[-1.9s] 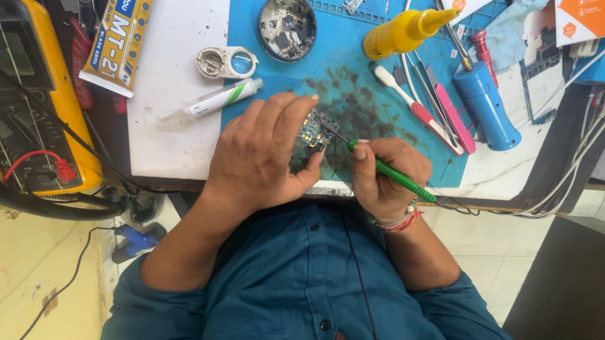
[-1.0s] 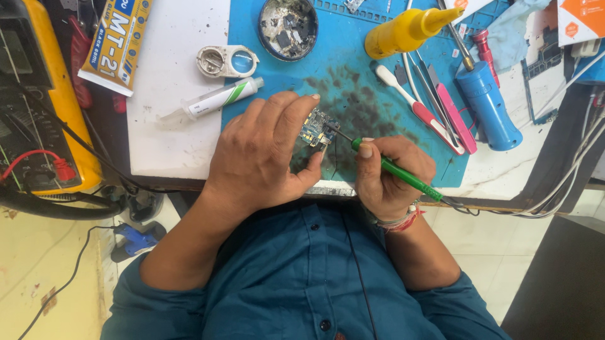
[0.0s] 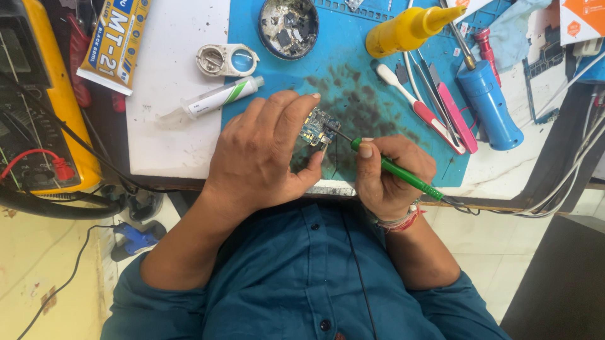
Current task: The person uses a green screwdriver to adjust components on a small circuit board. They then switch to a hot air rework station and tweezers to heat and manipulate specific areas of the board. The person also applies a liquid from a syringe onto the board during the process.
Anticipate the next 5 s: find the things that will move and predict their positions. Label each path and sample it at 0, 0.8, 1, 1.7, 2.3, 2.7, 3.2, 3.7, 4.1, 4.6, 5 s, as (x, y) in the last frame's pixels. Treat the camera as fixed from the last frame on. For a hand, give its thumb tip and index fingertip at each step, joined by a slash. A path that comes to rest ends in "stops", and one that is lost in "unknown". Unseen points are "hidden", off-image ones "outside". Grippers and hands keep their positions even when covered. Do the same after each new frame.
green-handled soldering iron: (386, 164) (383, 165) (383, 165) (383, 165) (399, 158) (398, 157) (391, 162) (391, 160) (391, 162) (388, 164) (384, 162)
small circuit board: (319, 127) (319, 128) (319, 128) (319, 128) (318, 129) (318, 123) (311, 119) stops
right hand: (364, 140)/(370, 147) (362, 140)/(368, 149) (361, 141)/(368, 147) (360, 140)/(367, 147) (380, 139)/(387, 134) (381, 138)/(383, 136) (371, 141)/(376, 140) (373, 143)/(377, 141) (373, 140)/(374, 142) (368, 142)/(374, 144) (364, 139)/(372, 144)

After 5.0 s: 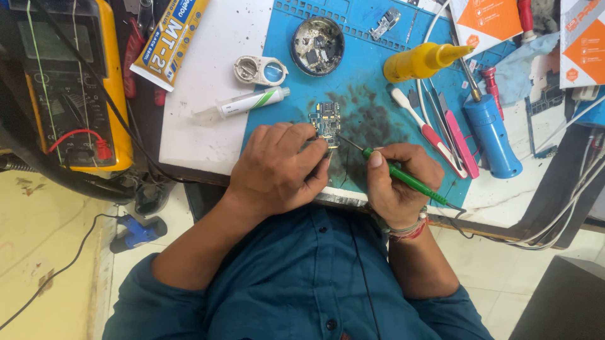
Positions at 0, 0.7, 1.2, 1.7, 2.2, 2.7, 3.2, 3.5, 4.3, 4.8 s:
white folding magnifier loupe: (261, 71) (261, 71) (261, 71) (261, 71) (261, 74) (260, 79) (288, 152) (287, 152) (320, 142) (318, 143)
left hand: (324, 162)/(321, 144) (325, 163)/(321, 143) (325, 162)/(321, 143) (320, 159)/(316, 139) (273, 94)/(248, 60) (272, 96)/(256, 86) (291, 176)/(286, 131) (287, 168)/(288, 133) (327, 153)/(321, 126) (326, 152)/(320, 127)
right hand: (376, 149)/(383, 154) (371, 149)/(378, 153) (371, 150)/(379, 154) (376, 149)/(382, 153) (379, 153)/(384, 154) (380, 158)/(383, 150) (382, 161)/(390, 142) (384, 155)/(388, 144) (384, 150)/(384, 152) (376, 151)/(378, 154)

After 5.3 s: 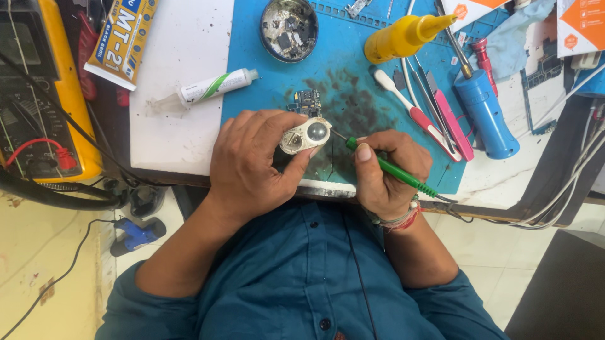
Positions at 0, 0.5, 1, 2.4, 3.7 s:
green-handled soldering iron: (381, 163) (378, 162) (377, 162) (380, 164) (410, 177)
white folding magnifier loupe: (305, 136) (305, 135) (305, 136) (303, 137) (299, 148)
left hand: (313, 146)/(303, 119) (313, 144)/(302, 119) (314, 146)/(302, 119) (312, 146)/(300, 120) (305, 152)/(293, 127)
right hand: (364, 141)/(367, 144) (360, 141)/(364, 142) (358, 141)/(363, 143) (363, 141)/(365, 144) (397, 154)/(396, 157)

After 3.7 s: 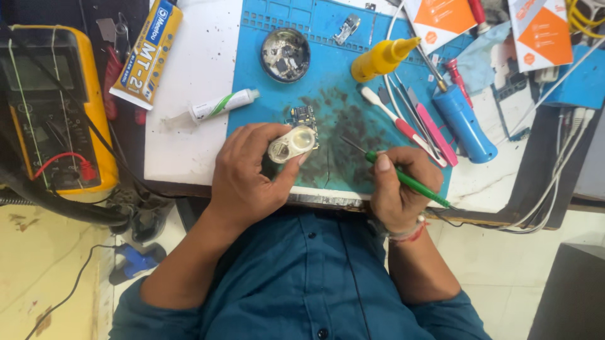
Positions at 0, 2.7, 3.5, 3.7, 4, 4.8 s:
white folding magnifier loupe: (291, 144) (256, 111) stops
black and yellow hot air gun: hidden (82, 216) (256, 177) (279, 170) (252, 213) (197, 143)
left hand: (299, 154)/(287, 130) (66, 157)/(42, 149) (227, 234)/(190, 219) (280, 303)/(265, 276) (228, 272)/(207, 210) (205, 122)/(202, 130)
right hand: (384, 153)/(383, 157) (551, 335)/outside (259, 203)/(228, 183) (252, 211)/(255, 159) (283, 237)/(262, 233) (424, 126)/(430, 131)

